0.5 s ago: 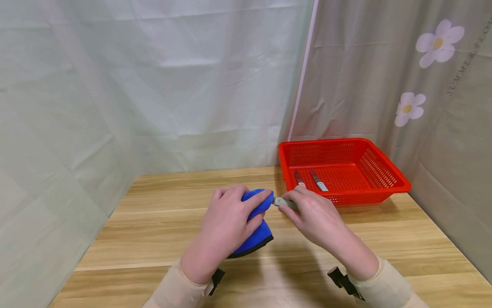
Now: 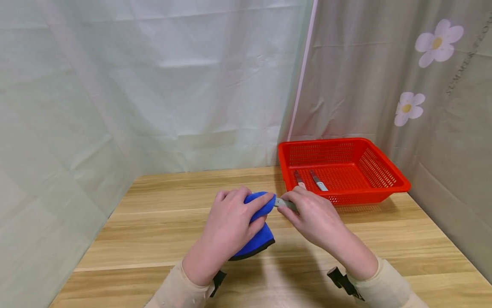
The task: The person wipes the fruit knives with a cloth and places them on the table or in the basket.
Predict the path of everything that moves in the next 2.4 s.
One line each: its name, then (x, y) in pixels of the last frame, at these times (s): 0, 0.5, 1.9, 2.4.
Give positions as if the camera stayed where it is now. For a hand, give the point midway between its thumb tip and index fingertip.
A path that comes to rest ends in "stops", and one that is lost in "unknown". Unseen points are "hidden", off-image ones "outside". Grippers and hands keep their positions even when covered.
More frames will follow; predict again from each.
blue cloth with black trim: (254, 228) (246, 223) (234, 219) hidden
fruit knife with pale green handle: (280, 203) (278, 202) (290, 192) hidden
left hand: (261, 206) (253, 201) (238, 194) unknown
right hand: (272, 208) (273, 208) (287, 199) unknown

